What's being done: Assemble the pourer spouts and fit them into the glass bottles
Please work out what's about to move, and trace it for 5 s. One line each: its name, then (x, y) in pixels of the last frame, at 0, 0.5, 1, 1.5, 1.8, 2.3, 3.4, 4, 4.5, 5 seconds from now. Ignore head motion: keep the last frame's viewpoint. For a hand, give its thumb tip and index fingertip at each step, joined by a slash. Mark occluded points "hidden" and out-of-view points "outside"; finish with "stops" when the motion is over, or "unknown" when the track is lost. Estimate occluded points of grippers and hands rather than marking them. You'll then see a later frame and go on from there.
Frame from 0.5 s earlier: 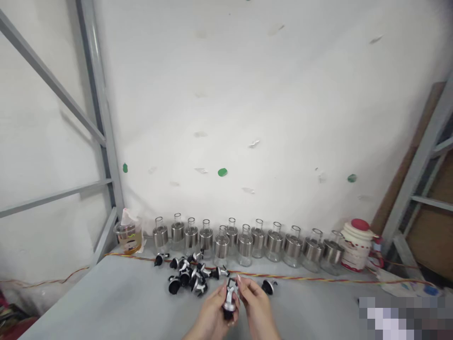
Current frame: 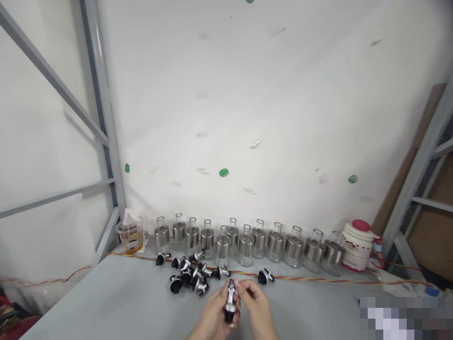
black and silver pourer spout: (231, 301) (225, 304) (222, 294) (252, 232) (254, 218) (258, 217) (246, 226) stops
black and silver pourer spout: (265, 277) (265, 277) (265, 277) (265, 277) (265, 277) (265, 277) (265, 277) (265, 277) (241, 254) (223, 222)
left hand: (229, 283)/(234, 296) (224, 278)/(226, 300) unknown
right hand: (236, 282)/(237, 294) (230, 297)/(221, 306) (225, 301)/(221, 286) (250, 241)/(249, 237) (252, 220)/(250, 219) (257, 214)/(256, 216) (245, 231)/(245, 225) (264, 254)/(265, 257) (241, 260)/(238, 242) (222, 225)/(219, 221)

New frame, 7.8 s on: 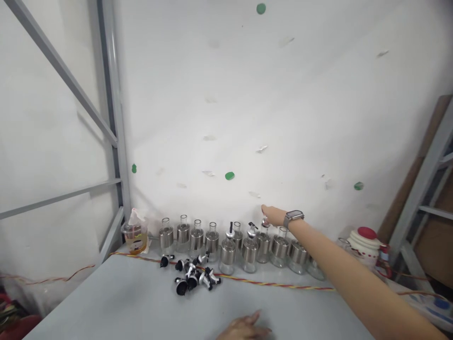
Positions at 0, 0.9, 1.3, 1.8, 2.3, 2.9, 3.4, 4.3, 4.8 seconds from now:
black and silver pourer spout: hidden (228, 283) (216, 270) (210, 217) (214, 214) (215, 216) (212, 217) (215, 222) (216, 221)
right hand: (261, 220)/(261, 216) (260, 222)/(266, 230) (274, 231)/(273, 230) (253, 314)/(250, 316) (247, 319)/(242, 316) (247, 320)/(239, 309) (249, 321)/(239, 307) (243, 317)/(236, 306) (232, 298)/(223, 289)

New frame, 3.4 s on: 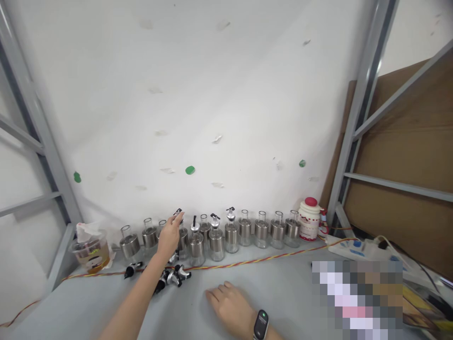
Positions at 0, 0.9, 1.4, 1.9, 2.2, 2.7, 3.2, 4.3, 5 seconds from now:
black and silver pourer spout: hidden hidden hidden (169, 280) (149, 231) (162, 219) (162, 220) stops
black and silver pourer spout: (183, 273) (183, 273) (183, 273) (192, 276) (216, 267) (258, 208) (244, 208) (246, 211) (243, 221)
left hand: (179, 223)/(183, 214) (184, 229)/(187, 221) (175, 235)/(178, 222) (171, 281)/(177, 274) (146, 231)/(150, 223) (167, 226)/(167, 214) (167, 228)/(168, 218) (169, 230)/(169, 223) (159, 260)/(159, 248)
right hand: (217, 306)/(207, 296) (213, 303)/(206, 295) (199, 290)/(191, 283) (195, 280)/(189, 277) (215, 269)/(213, 262) (253, 203)/(256, 206) (239, 204)/(244, 206) (243, 218)/(239, 208) (239, 227)/(236, 218)

